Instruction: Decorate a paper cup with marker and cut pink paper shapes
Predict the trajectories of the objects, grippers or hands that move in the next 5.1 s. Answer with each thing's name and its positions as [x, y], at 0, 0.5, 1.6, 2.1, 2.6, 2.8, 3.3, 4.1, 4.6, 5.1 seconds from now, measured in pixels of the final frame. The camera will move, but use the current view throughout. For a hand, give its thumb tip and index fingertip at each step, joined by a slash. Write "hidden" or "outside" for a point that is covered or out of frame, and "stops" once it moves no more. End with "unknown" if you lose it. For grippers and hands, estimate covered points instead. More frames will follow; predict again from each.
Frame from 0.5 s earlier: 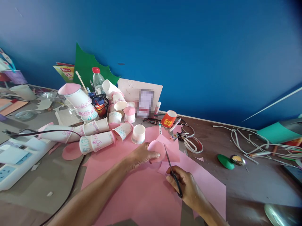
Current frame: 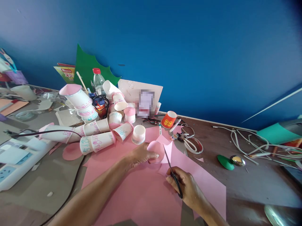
black-handled scissors: [172, 171] [174, 173] [174, 173] [173, 172] [180, 167] [181, 164] [182, 155] [170, 161] [169, 164] [169, 164]
round pink paper cutout: [156, 152] [157, 154] [157, 157] [157, 157] [157, 153] [157, 151] [156, 146] [156, 151] [159, 149] [158, 142]
right hand: [165, 178]/[168, 179] [167, 176]/[168, 178] [167, 176]/[169, 180] [166, 176]/[170, 181] [173, 169]/[173, 171] [175, 166]/[175, 164] [179, 163]/[183, 151] [177, 165]/[171, 154] [165, 145]/[165, 150] [185, 147]/[178, 145]

